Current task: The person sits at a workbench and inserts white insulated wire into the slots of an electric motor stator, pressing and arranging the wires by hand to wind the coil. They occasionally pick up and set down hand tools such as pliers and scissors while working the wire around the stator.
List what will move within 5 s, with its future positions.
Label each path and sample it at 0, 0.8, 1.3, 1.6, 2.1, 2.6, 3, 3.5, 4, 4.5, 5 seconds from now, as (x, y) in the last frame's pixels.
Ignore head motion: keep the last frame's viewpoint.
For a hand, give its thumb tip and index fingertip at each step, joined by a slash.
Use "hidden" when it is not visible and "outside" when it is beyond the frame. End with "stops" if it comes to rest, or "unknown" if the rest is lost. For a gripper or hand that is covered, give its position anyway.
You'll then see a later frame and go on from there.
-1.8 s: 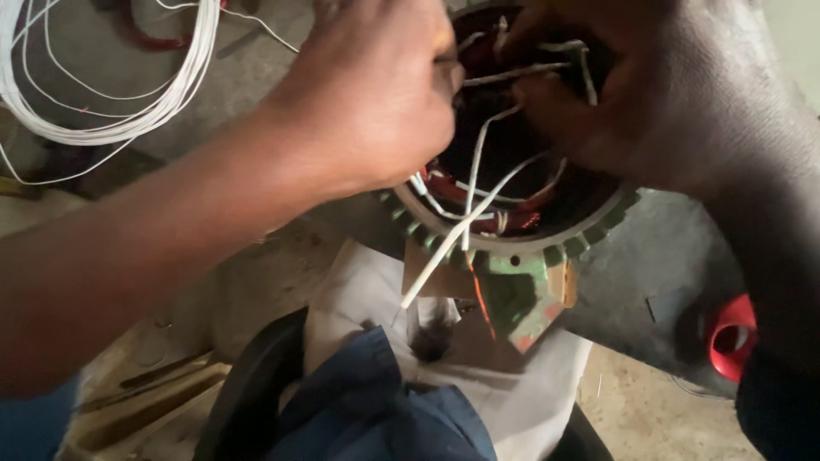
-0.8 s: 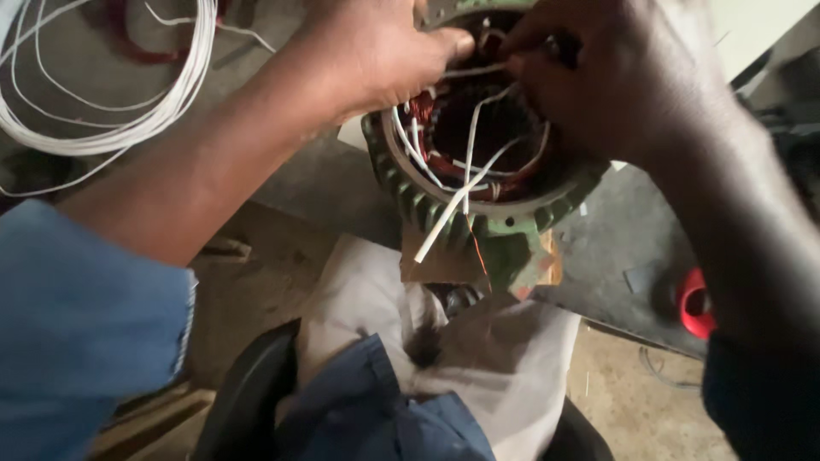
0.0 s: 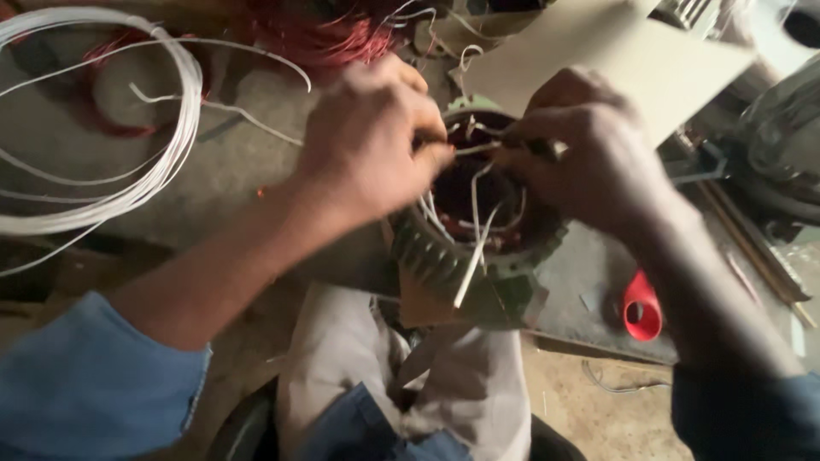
red-handled scissors: (638, 282) (638, 282) (638, 282) (638, 282) (653, 353) outside (763, 415) outside outside outside outside
left hand: (444, 152)/(437, 134) (375, 198)/(367, 169) unknown
right hand: (507, 158)/(512, 134) (653, 187)/(663, 171) (645, 298)/(659, 285) (627, 284)/(649, 270) (637, 431)/(662, 402) outside/(682, 459) outside/(677, 434) outside outside (771, 414)/(722, 352) (740, 401)/(704, 343)

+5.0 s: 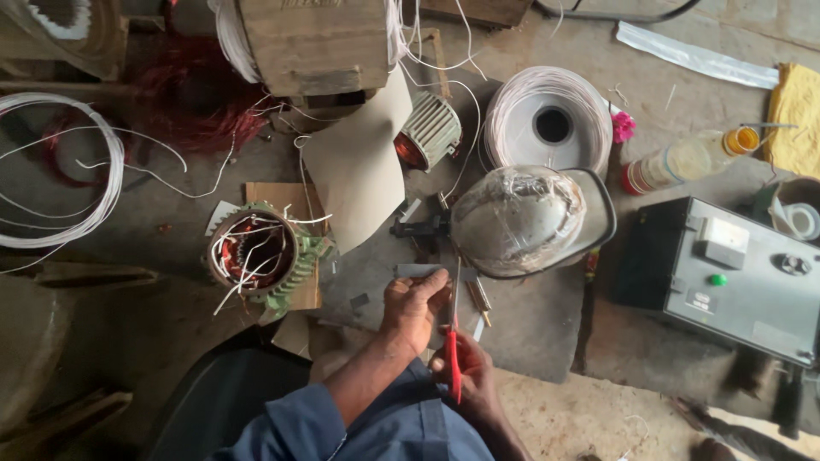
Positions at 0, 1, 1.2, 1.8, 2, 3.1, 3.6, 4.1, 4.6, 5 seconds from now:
green motor stator with copper windings and white leads: (259, 254) (259, 254) (259, 254) (259, 254) (259, 254) (259, 254) (259, 254) (259, 254) (289, 259) (300, 258)
red-handled scissors: (452, 336) (461, 340) (465, 336) (453, 323) (455, 322) (462, 325) (421, 316) (395, 304) (364, 289) (364, 289)
small grey piece of insulation sheet: (420, 273) (430, 300) (425, 298) (424, 297) (424, 298) (424, 278) (369, 329) (182, 290) (201, 241) (215, 203)
left hand: (442, 272)/(439, 268) (410, 316)/(437, 307) (413, 313)/(433, 302) (424, 316)/(435, 292) (422, 316)/(436, 293) (440, 286)/(436, 280) (364, 329)/(352, 322) (181, 286)/(186, 283) (230, 209)/(241, 213) (221, 208)/(225, 206)
right hand: (434, 363)/(441, 329) (454, 373)/(451, 336) (455, 368)/(454, 336) (445, 358)/(444, 323) (446, 358)/(447, 322) (455, 353)/(456, 320) (418, 334)/(424, 303) (359, 293)/(362, 257) (356, 315)/(359, 282) (356, 295)/(351, 284)

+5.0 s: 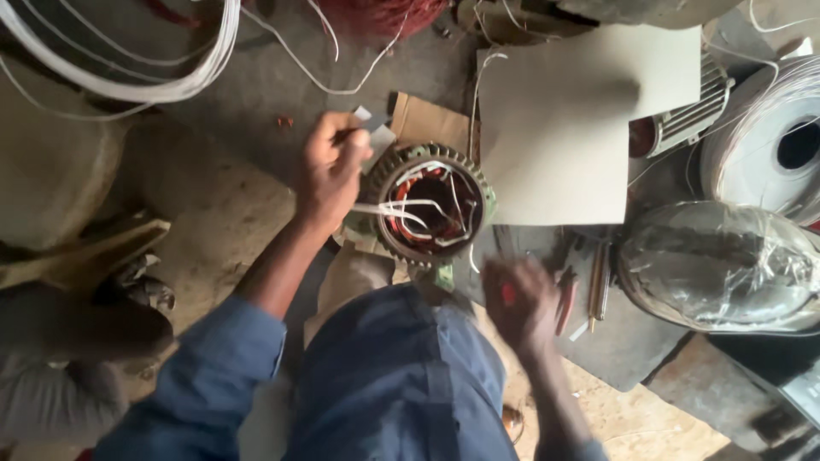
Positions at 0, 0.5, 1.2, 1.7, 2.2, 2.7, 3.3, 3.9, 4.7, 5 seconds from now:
green motor stator with copper windings and white leads: (429, 205) (428, 192) (427, 193) (429, 191) (431, 190) stops
small grey piece of insulation sheet: (361, 117) (357, 204) (370, 210) (389, 217) (368, 209) (373, 198) (375, 191) hidden hidden hidden
left hand: (370, 129)/(369, 122) (347, 216)/(346, 211) (359, 222)/(356, 216) (376, 229)/(374, 225) (357, 220)/(357, 216) (364, 215)/(356, 206) (359, 203)/(355, 196) (416, 156)/(419, 158) (408, 163)/(408, 156) (408, 167)/(407, 166)
right hand: (484, 271)/(485, 260) (425, 178)/(421, 164) (425, 167)/(428, 158) (427, 169)/(428, 159) (454, 158)/(452, 141) (431, 154)/(441, 135) (448, 156)/(447, 148) (458, 194)/(447, 179) (438, 162)/(446, 150) (439, 164)/(444, 156)

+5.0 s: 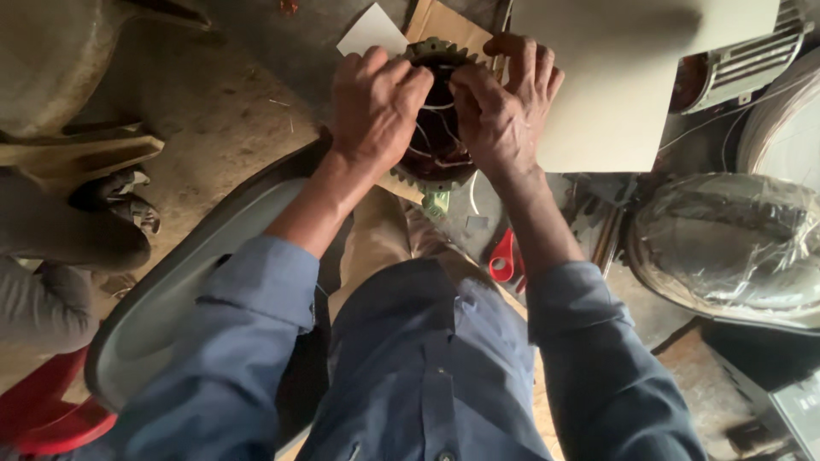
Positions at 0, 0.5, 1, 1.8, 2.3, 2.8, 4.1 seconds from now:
left hand: (420, 86)/(418, 85) (410, 87)/(413, 83) (412, 100)/(415, 91) (447, 63)/(438, 9) (427, 54)/(420, 17) (407, 114)/(409, 67) (347, 42)/(358, 25)
right hand: (455, 86)/(461, 75) (454, 87)/(460, 76) (450, 89)/(452, 76) (447, 65)/(474, 41) (472, 51)/(493, 23) (453, 95)/(451, 63) (469, 250)/(476, 242)

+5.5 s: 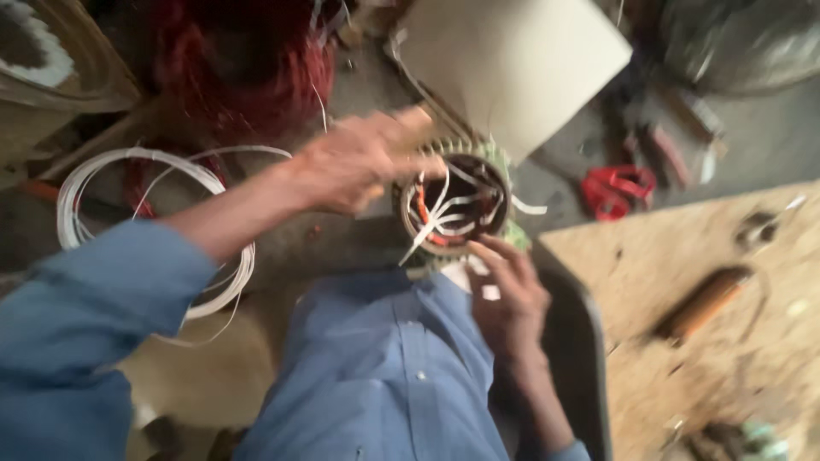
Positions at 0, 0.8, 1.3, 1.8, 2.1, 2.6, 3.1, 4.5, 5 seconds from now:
green motor stator with copper windings and white leads: (455, 205) (433, 196) (427, 195) (422, 195) (432, 197) (431, 195) (447, 203) (426, 187) (474, 201)
left hand: (384, 181)/(434, 164) (398, 160)/(394, 132) (394, 159)/(383, 131) (390, 168)/(383, 133) (371, 188)/(399, 177) (361, 202)/(401, 190) (392, 179)/(397, 132) (388, 148)/(371, 123) (361, 176)/(385, 151)
right hand: (471, 269)/(475, 248) (487, 289)/(491, 280) (511, 254)/(519, 243) (516, 265)/(524, 254) (436, 271)/(446, 250) (388, 242)/(401, 205) (485, 258)/(508, 239) (485, 181)/(487, 182) (483, 189)/(494, 183)

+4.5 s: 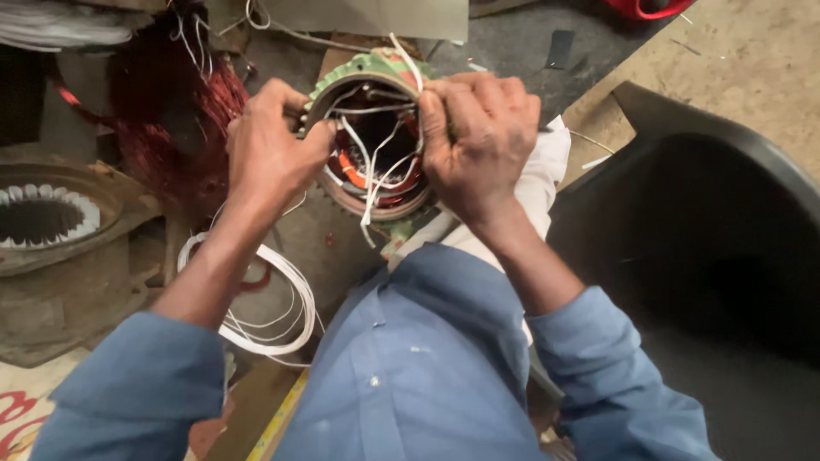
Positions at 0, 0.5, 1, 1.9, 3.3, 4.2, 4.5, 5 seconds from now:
green motor stator with copper windings and white leads: (378, 141) (396, 132) (400, 125) (391, 126) (390, 149) (377, 148) (388, 139) (391, 148)
left hand: (329, 124)/(302, 109) (306, 171)/(307, 133) (298, 195)/(296, 145) (312, 214)/(299, 194) (356, 147)/(352, 136) (324, 143)/(290, 115) (345, 158)/(304, 109) (380, 151)/(311, 93)
right hand: (420, 94)/(428, 91) (404, 108)/(416, 90) (401, 114)/(413, 92) (411, 118)/(422, 100) (387, 125)/(364, 101) (363, 86)/(368, 59) (355, 151)/(351, 44) (403, 137)/(379, 44)

